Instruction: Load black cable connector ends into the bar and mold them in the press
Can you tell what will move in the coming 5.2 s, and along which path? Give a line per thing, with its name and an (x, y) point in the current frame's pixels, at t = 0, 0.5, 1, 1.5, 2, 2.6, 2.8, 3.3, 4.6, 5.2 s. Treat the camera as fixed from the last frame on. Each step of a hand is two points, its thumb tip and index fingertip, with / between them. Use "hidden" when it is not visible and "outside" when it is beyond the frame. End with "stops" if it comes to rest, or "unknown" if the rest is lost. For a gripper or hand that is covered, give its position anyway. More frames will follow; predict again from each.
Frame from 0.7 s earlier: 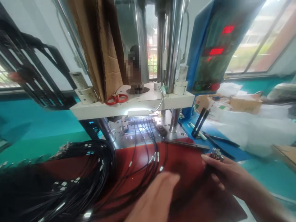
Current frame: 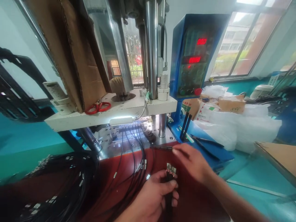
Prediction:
bunch of black cables with metal connectors: (169, 188) (161, 191) (163, 196) (163, 192) (163, 192) (161, 195) (154, 191) (161, 191) (156, 193) (160, 194)
long metal connector bar: (166, 147) (172, 160) (174, 165) (174, 166) (172, 166) (169, 166) (177, 171) (173, 168) (173, 171) (170, 172)
left hand: (178, 182)/(176, 176) (174, 183)/(169, 179) (173, 188)/(170, 188) (177, 187)/(175, 190) (178, 186)/(175, 196) (177, 187)/(173, 191) (166, 176)/(164, 180) (175, 183)/(174, 187) (169, 181)/(166, 179) (172, 179)/(170, 185)
right hand: (175, 154)/(172, 154) (181, 171)/(177, 171) (179, 166)/(171, 170) (180, 166)/(170, 165) (179, 167)/(170, 165) (177, 170)/(169, 166) (181, 169)/(174, 167) (179, 170)/(171, 170) (177, 171)/(170, 170) (176, 173)/(168, 173)

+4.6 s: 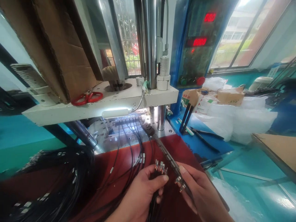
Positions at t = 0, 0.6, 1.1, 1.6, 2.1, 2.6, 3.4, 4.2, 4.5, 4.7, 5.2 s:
bunch of black cables with metal connectors: (156, 188) (159, 189) (155, 192) (154, 195) (155, 192) (156, 191) (154, 194) (152, 194) (151, 194) (151, 195) (144, 196)
long metal connector bar: (173, 165) (171, 166) (167, 166) (175, 168) (175, 168) (174, 168) (171, 170) (174, 172) (174, 172) (173, 176) (178, 173)
left hand: (169, 175)/(166, 173) (172, 173)/(170, 179) (172, 177)/(167, 181) (167, 178)/(163, 175) (168, 176)/(162, 173) (167, 174)/(164, 173) (169, 177)/(167, 179) (166, 169)/(163, 175) (165, 171)/(163, 177) (164, 173)/(162, 178) (156, 171)/(156, 170)
right hand: (178, 165)/(169, 164) (176, 168)/(167, 167) (175, 173)/(166, 166) (179, 171)/(171, 165) (180, 169)/(171, 166) (179, 169)/(170, 165) (178, 173)/(168, 169) (182, 173)/(172, 170) (182, 175)/(171, 171) (180, 177)/(169, 170) (188, 178)/(179, 170)

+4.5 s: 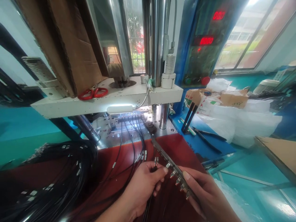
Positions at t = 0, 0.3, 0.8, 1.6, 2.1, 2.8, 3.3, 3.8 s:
bunch of black cables with metal connectors: (153, 189) (152, 190) (145, 191) (151, 190) (150, 190) (151, 192) (152, 190) (154, 191)
long metal connector bar: (176, 170) (175, 173) (179, 170) (179, 174) (178, 176) (181, 175) (180, 176) (179, 177)
left hand: (167, 169)/(164, 174) (166, 170)/(163, 175) (158, 167)/(158, 166) (160, 166)/(157, 167) (163, 168)/(159, 173) (160, 167)/(160, 166) (165, 168)/(163, 173) (161, 170)/(164, 175)
right hand: (184, 172)/(173, 168) (182, 174)/(170, 167) (189, 175)/(180, 168) (189, 176)/(177, 169) (187, 177)/(176, 170) (193, 179)/(180, 172) (193, 182)/(178, 173) (192, 181)/(178, 174)

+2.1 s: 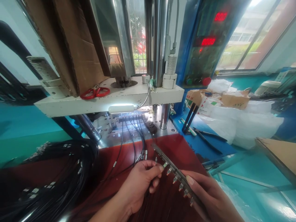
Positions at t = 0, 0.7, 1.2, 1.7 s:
left hand: (164, 167)/(160, 172) (160, 167)/(161, 165) (166, 168)/(164, 172) (162, 169)/(165, 175)
right hand: (188, 177)/(176, 170) (194, 179)/(180, 172) stops

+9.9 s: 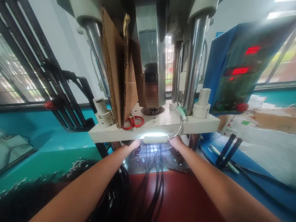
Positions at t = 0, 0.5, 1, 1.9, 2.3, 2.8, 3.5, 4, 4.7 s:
right hand: (164, 135)/(165, 132) (165, 135)/(166, 133) (165, 134)/(166, 131) (168, 139)/(170, 140) (148, 157)/(146, 158) (148, 153)/(146, 154) (153, 153)/(150, 153) unknown

